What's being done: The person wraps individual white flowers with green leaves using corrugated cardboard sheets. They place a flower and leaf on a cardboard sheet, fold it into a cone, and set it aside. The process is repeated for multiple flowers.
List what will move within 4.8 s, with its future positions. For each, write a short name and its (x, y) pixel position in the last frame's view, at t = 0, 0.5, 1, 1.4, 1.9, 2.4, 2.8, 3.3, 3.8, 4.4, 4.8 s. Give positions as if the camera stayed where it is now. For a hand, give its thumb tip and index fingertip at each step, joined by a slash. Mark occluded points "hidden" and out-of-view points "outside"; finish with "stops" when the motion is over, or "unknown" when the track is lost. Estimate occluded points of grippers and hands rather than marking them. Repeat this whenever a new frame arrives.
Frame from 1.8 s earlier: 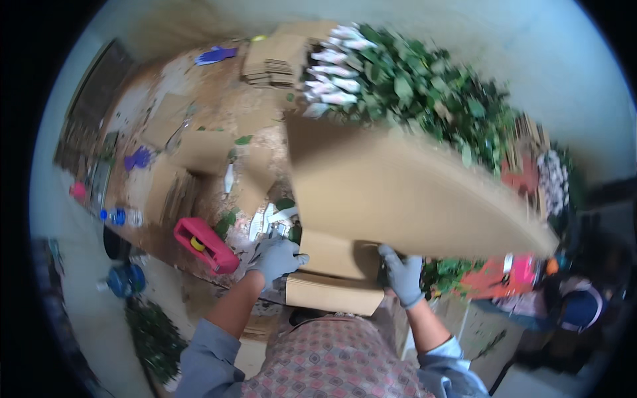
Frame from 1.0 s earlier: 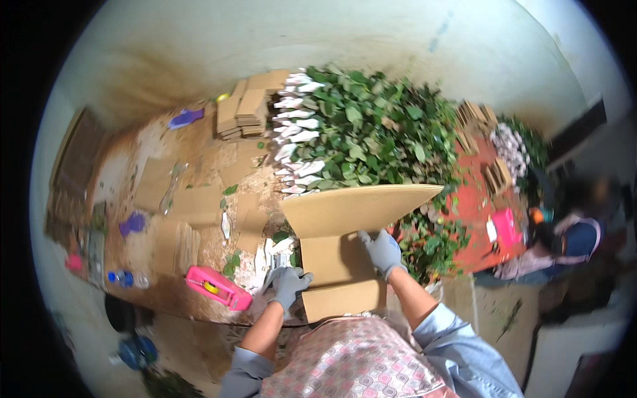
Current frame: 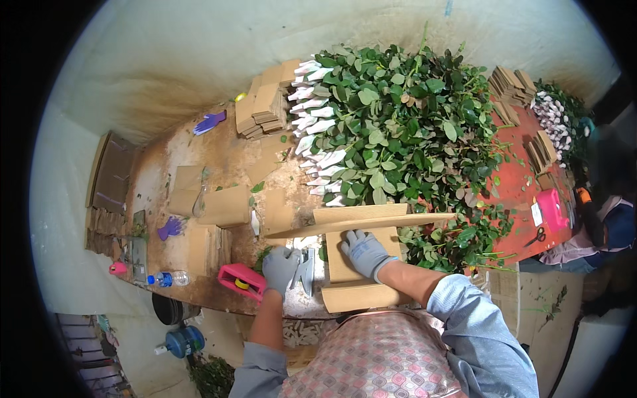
large corrugated cardboard sheet: (360, 239) (358, 235) (361, 236) (364, 234) (376, 231) (359, 214) (355, 222) (348, 220) (340, 221) (330, 204) (334, 206)
bunch of white net sleeves: (289, 254) (290, 232) (295, 245) (289, 278) (286, 329) hidden hidden hidden hidden hidden hidden
left hand: (302, 255)/(295, 258) (291, 234)/(285, 239) (298, 253)/(291, 254) (292, 288)/(285, 286) (302, 338)/(293, 326) (370, 232)/(366, 220) (372, 217)/(358, 227) (325, 202)/(321, 196) (273, 173)/(280, 170) (348, 178)/(350, 182) (349, 179)/(348, 180)
right hand: (349, 253)/(346, 247) (348, 252)/(344, 247) (349, 253)/(346, 247) (353, 252)/(348, 244) (361, 252)/(351, 241) (349, 248)/(346, 242) (342, 252)/(340, 247) (338, 252)/(337, 249) (339, 252)/(339, 249) (333, 252)/(327, 242) (330, 253)/(324, 242)

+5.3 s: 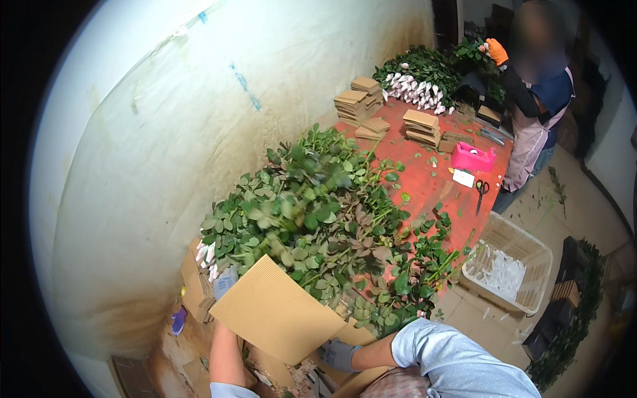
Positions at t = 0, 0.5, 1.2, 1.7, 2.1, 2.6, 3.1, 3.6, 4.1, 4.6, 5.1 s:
large corrugated cardboard sheet: (291, 323) (304, 323) (339, 340) (345, 342) (346, 342) stops
small cardboard strip: (274, 370) (274, 370) (274, 370) (274, 370) (274, 370) (274, 370) (282, 361) (335, 367) (343, 354) stops
left hand: (246, 282)/(240, 276) (202, 336)/(197, 327) (331, 315)/(332, 317) (318, 325)/(314, 318) (314, 326)/(309, 324) (273, 382)/(265, 381) (291, 368)/(272, 367) (336, 372)/(338, 365) (344, 362)/(342, 357) (364, 381)/(354, 373) (368, 379)/(357, 369)
right hand: (334, 358)/(327, 353) (329, 359)/(330, 356) (333, 355)/(330, 352) (336, 354)/(333, 351) (337, 354)/(331, 351) (344, 346)/(337, 344) (341, 350)/(334, 347) (346, 348)/(329, 345) (341, 352)/(352, 350) (345, 348)/(354, 340) (343, 346)/(350, 340)

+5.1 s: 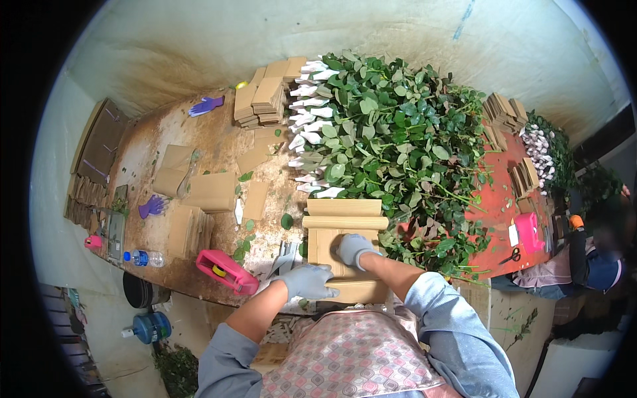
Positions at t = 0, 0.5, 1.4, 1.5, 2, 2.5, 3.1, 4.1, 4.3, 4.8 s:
leafy long-stemmed rose: hidden hidden (416, 117) (414, 110) (380, 254) (375, 254) (377, 268) stops
white net bud sleeve: hidden hidden (293, 165) (305, 183) (307, 218) (310, 248) (320, 270) hidden hidden hidden
left hand: (337, 295)/(329, 277) (333, 289)/(328, 276) (329, 287)/(323, 277) (329, 287)/(324, 277) (332, 293)/(324, 282) (331, 295)/(325, 285) (306, 273)/(306, 271) (325, 299)/(320, 273) (334, 294)/(335, 279) (324, 288)/(330, 280)
right hand: (337, 249)/(343, 249) (328, 246)/(333, 243) (413, 128)/(410, 116) (425, 122)/(419, 102) (413, 258)/(406, 245) (355, 270)/(352, 254) (340, 273)/(332, 268) (337, 272)/(332, 271) (333, 274)/(331, 271) (364, 169)/(361, 162)

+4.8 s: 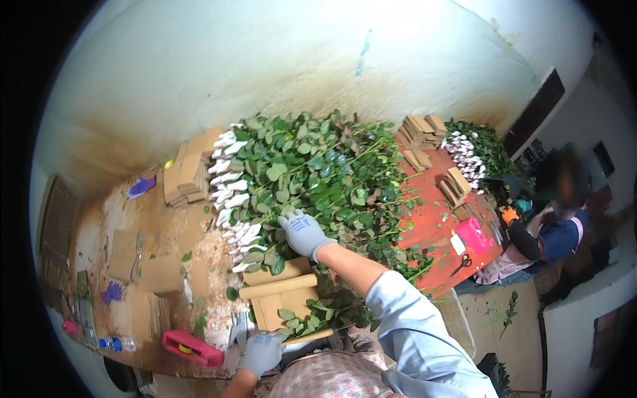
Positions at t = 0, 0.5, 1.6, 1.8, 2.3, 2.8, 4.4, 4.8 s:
leafy long-stemmed rose: (299, 227) (299, 188) (314, 140) (299, 125) (290, 138) hidden hidden hidden
leafy long-stemmed rose: hidden hidden hidden hidden hidden (303, 185) (325, 305) (327, 304)
white net bud sleeve: hidden hidden hidden hidden hidden (244, 236) (278, 330) hidden
left hand: (283, 345)/(287, 337) (288, 344)/(289, 336) (282, 351)/(284, 337) (281, 349)/(283, 335) (284, 361)/(286, 347) (288, 345)/(287, 339) (268, 333)/(264, 331) (275, 353)/(271, 332)
right hand: (292, 231)/(288, 224) (302, 187)/(300, 178) (298, 150)/(298, 150) (292, 124)/(293, 126) (290, 145)/(290, 136) (311, 189)/(310, 183) (295, 328)/(281, 317) (294, 330)/(287, 325)

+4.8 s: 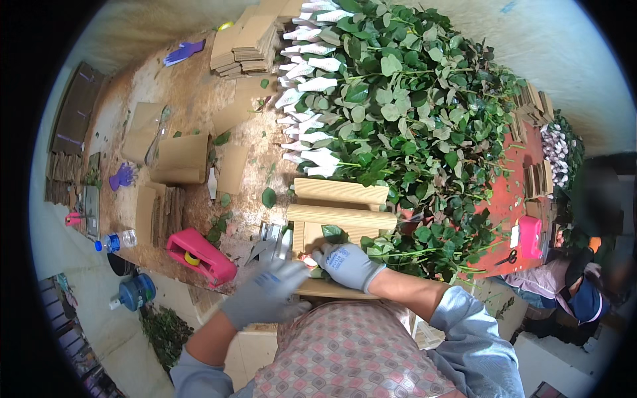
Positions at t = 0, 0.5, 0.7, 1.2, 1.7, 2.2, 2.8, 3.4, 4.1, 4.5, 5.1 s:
leafy long-stemmed rose: (390, 167) (390, 167) (390, 167) (395, 172) (468, 108) (380, 245) (380, 251) (384, 249) (387, 251) (397, 255) (389, 251)
white net bud sleeve: hidden hidden hidden (308, 166) (346, 77) (310, 241) (305, 243) (305, 244) (223, 221) stops
left hand: (301, 299)/(304, 271) (311, 294)/(315, 273) (306, 292)/(312, 274) (307, 290)/(312, 273) (312, 287)/(317, 270) (315, 291)/(319, 271) (317, 292)/(319, 270) (290, 246)/(287, 242) (320, 297)/(317, 265) (324, 295)/(319, 268) (319, 298)/(317, 263)
right hand: (327, 265)/(320, 256) (378, 257)/(381, 245) (399, 229)/(401, 228) (392, 172)/(392, 168) (471, 121)/(475, 103) (391, 243)/(392, 238) (328, 249)/(324, 239) (331, 248)/(318, 232) (328, 250)/(327, 234) (346, 253)/(339, 236) (330, 250)/(318, 239)

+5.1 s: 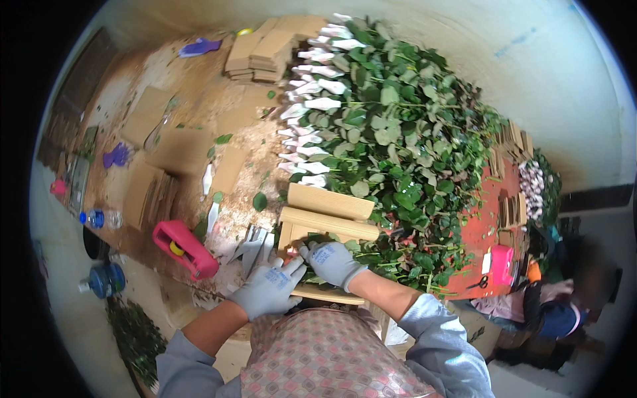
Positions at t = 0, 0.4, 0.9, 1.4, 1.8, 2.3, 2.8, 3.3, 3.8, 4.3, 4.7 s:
leafy long-stemmed rose: hidden hidden (391, 200) (418, 174) (395, 211) (365, 251) (366, 251) (360, 261) stops
white net bud sleeve: hidden hidden (315, 179) (333, 153) (263, 196) (304, 240) (295, 239) (295, 240) hidden hidden hidden
left hand: (298, 302)/(300, 268) (294, 300)/(295, 262) (292, 301)/(294, 265) (292, 300)/(293, 265) (294, 299)/(293, 263) (299, 298)/(298, 266) (305, 300)/(300, 265) (288, 244)/(286, 235) (273, 258)/(279, 250) (291, 273)/(305, 257) (285, 265)/(298, 250)
right hand: (313, 258)/(303, 246) (322, 259)/(317, 242) (388, 207)/(391, 200) (420, 167)/(423, 159) (417, 213)/(417, 195) (382, 254)/(382, 248) (316, 245)/(310, 232) (313, 243)/(309, 229) (309, 244)/(302, 231) (304, 243)/(302, 235) (352, 252)/(352, 246)

